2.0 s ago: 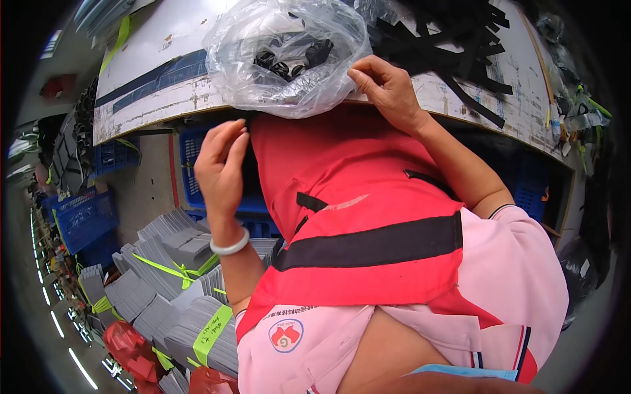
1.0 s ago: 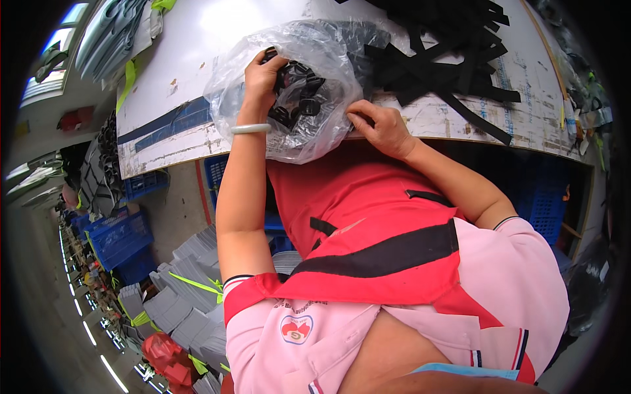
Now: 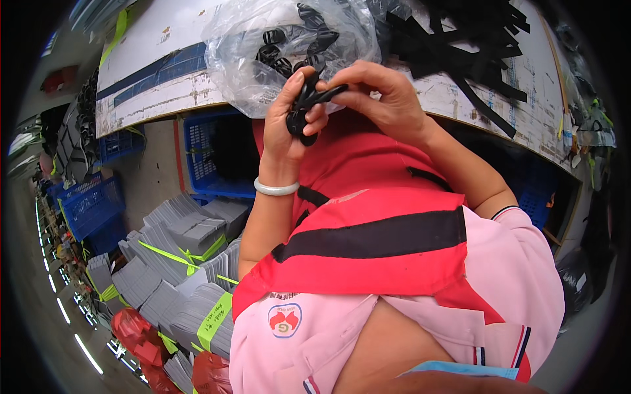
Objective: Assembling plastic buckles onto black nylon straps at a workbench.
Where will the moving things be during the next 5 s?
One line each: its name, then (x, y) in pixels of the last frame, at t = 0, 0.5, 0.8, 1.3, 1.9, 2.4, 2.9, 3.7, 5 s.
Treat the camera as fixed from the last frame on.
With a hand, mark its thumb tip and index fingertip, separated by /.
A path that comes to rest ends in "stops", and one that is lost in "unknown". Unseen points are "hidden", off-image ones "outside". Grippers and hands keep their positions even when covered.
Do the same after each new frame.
handful of black plastic buckles: (302, 110) (337, 152) (334, 157) (327, 161) (327, 152) (336, 146) (334, 153) (325, 151) (320, 155)
black nylon strap: (465, 91) (465, 91) (465, 91) (465, 91) (465, 91) (465, 91) (465, 69) (394, 154) (345, 140)
left hand: (287, 77)/(310, 70) (329, 122)/(348, 116) (323, 125)/(348, 125) (318, 127)/(334, 135) (317, 124)/(327, 129) (335, 125)/(344, 119) (334, 133)/(341, 133) (335, 133)/(336, 127) (327, 131)/(326, 124)
right hand: (341, 97)/(334, 89) (357, 108)/(348, 110) (343, 139)/(336, 138) (344, 136)/(338, 131) (340, 155)/(337, 156) (347, 126)/(349, 125) (415, 28)/(425, 18) (351, 127)/(357, 140) (342, 135)/(343, 123)

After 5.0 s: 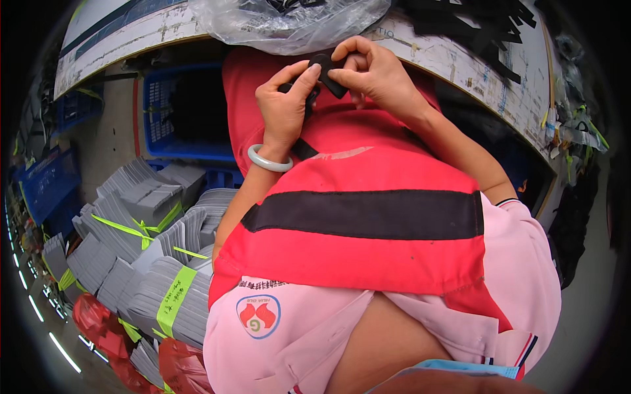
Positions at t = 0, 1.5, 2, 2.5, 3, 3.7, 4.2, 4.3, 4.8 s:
handful of black plastic buckles: (304, 97) (295, 110) (306, 97) (307, 82) (303, 78) (303, 94) (301, 92) (302, 93) (302, 102)
black nylon strap: hidden hidden hidden (374, 99) (372, 89) (329, 62) (333, 76) (334, 76) (327, 80)
left hand: (317, 69)/(315, 63) (310, 93)/(311, 87) (315, 72)/(321, 73) (331, 68)/(330, 58) (326, 65)/(322, 51) (306, 60)/(315, 60) (313, 67)/(315, 62) (317, 69)/(318, 63) (306, 68)/(306, 60)
right hand: (335, 74)/(336, 63) (312, 80)/(320, 94) (399, 16)/(403, 3) (350, 63)/(352, 68) (345, 51)/(344, 60) (342, 60)/(340, 57) (340, 68)/(345, 68) (338, 62)/(341, 61) (332, 72)/(335, 67)

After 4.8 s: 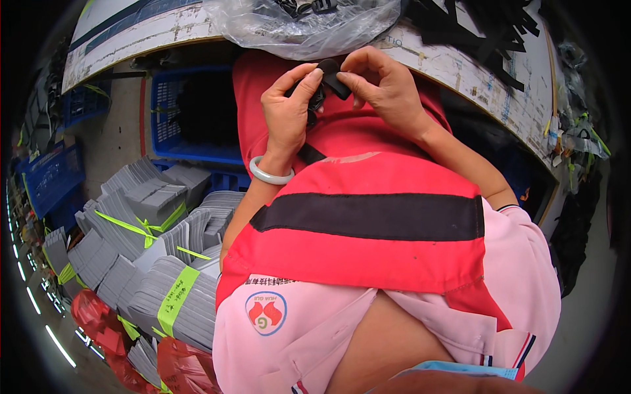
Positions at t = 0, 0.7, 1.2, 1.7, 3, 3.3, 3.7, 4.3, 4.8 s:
handful of black plastic buckles: (313, 106) (305, 111) (169, 164) (304, 119) (330, 106) (293, 94) (299, 89) (297, 85) (298, 103)
black nylon strap: (337, 86) (333, 96) (245, 105) hidden hidden hidden hidden hidden hidden
black nylon strap: hidden hidden hidden hidden (428, 6) (352, 50) (367, 94) (365, 99) (369, 92)
left hand: (317, 74)/(318, 66) (316, 87)/(317, 79) (156, 138)/(160, 125) (291, 78)/(323, 93) (339, 77)/(343, 87) (301, 54)/(308, 52) (314, 65)/(314, 55) (314, 60)/(312, 53) (307, 68)/(313, 59)
right hand: (343, 78)/(346, 73) (332, 75)/(328, 84) (309, 75)/(307, 79) (319, 104)/(309, 94) (445, 13)/(441, 8) (350, 32)/(347, 33) (333, 48)/(332, 63) (335, 48)/(330, 61) (329, 49)/(318, 56)

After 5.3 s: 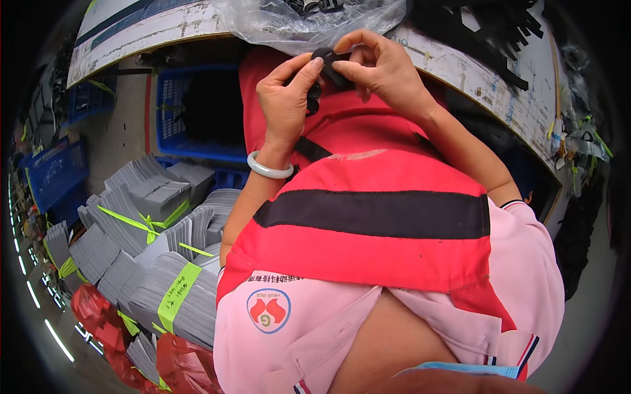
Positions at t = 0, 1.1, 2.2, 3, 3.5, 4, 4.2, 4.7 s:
handful of black plastic buckles: (313, 98) (263, 114) (322, 119) (305, 117) (315, 101) (317, 111) (307, 112) (281, 117)
black nylon strap: hidden (414, 55) (425, 77) (373, 111) (367, 117) (378, 125) stops
left hand: (318, 63)/(318, 56) (256, 91)/(270, 74) (329, 86)/(338, 95) (300, 75)/(314, 84) (315, 81)/(315, 71) (330, 105)/(331, 97) (333, 114)/(328, 108) (287, 89)/(301, 86)
right hand: (340, 64)/(338, 57) (419, 66)/(423, 45) (341, 88)/(338, 82) (330, 74)/(330, 88) (330, 62)/(329, 75) (333, 75)/(327, 85) (333, 79)/(329, 90) (331, 73)/(324, 83)

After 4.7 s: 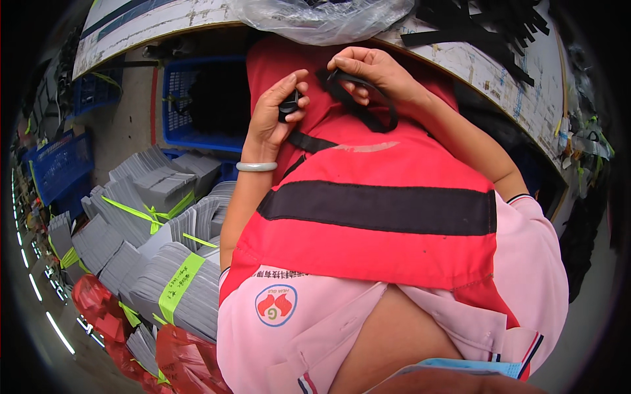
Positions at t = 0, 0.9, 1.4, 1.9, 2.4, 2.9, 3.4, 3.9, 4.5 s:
handful of black plastic buckles: (289, 105) (318, 108) (306, 96) (230, 139) (278, 97) (321, 119) (330, 116) (325, 97) (324, 87)
black nylon strap: (385, 113) (369, 107) (336, 85) (279, 106) hidden hidden hidden hidden hidden
black nylon strap: (441, 36) (441, 36) (441, 36) (441, 36) (441, 36) (441, 36) (441, 36) (463, 43) (389, 104)
left hand: (295, 78)/(309, 76) (326, 77)/(337, 81) (320, 75)/(319, 70) (234, 114)/(234, 103) (270, 69)/(281, 67) (304, 79)/(323, 80) (333, 97)/(337, 101) (334, 73)/(342, 73) (339, 71)/(344, 64)
right hand: (340, 61)/(333, 72) (349, 80)/(345, 73) (334, 71)/(335, 63) (316, 48)/(315, 57) (300, 85)/(308, 93) (319, 100)/(326, 107) (343, 89)/(342, 88) (398, 59)/(399, 48) (358, 58)/(356, 75)

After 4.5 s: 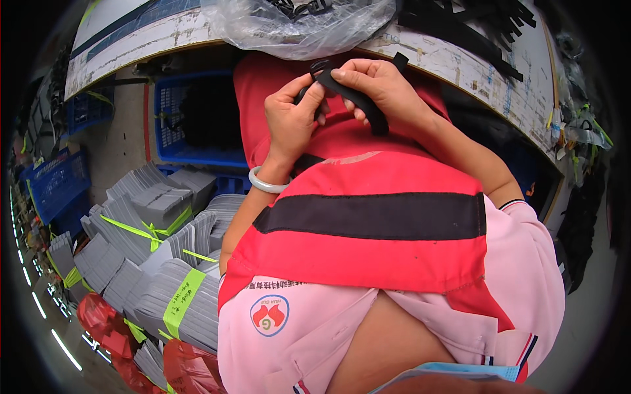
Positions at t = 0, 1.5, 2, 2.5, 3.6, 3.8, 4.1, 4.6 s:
handful of black plastic buckles: (309, 101) (291, 109) (160, 180) (276, 99) (289, 107) (292, 104) (293, 102) (300, 113)
black nylon strap: (375, 113) (325, 97) (218, 118) hidden hidden hidden hidden hidden
black nylon strap: hidden hidden hidden (442, 46) (366, 113) (365, 117) (357, 115) (320, 83)
left hand: (323, 84)/(328, 76) (313, 90)/(314, 82) (143, 166)/(146, 153) (281, 81)/(282, 82) (308, 90)/(312, 83) (312, 90)/(312, 82) (311, 89)/(307, 77) (299, 79)/(310, 76)
right hand: (339, 71)/(339, 88) (325, 79)/(322, 83) (386, 33)/(385, 24) (401, 60)/(401, 50) (326, 77)/(328, 85) (327, 75)/(328, 86) (322, 68)/(320, 73) (322, 83)/(322, 77)

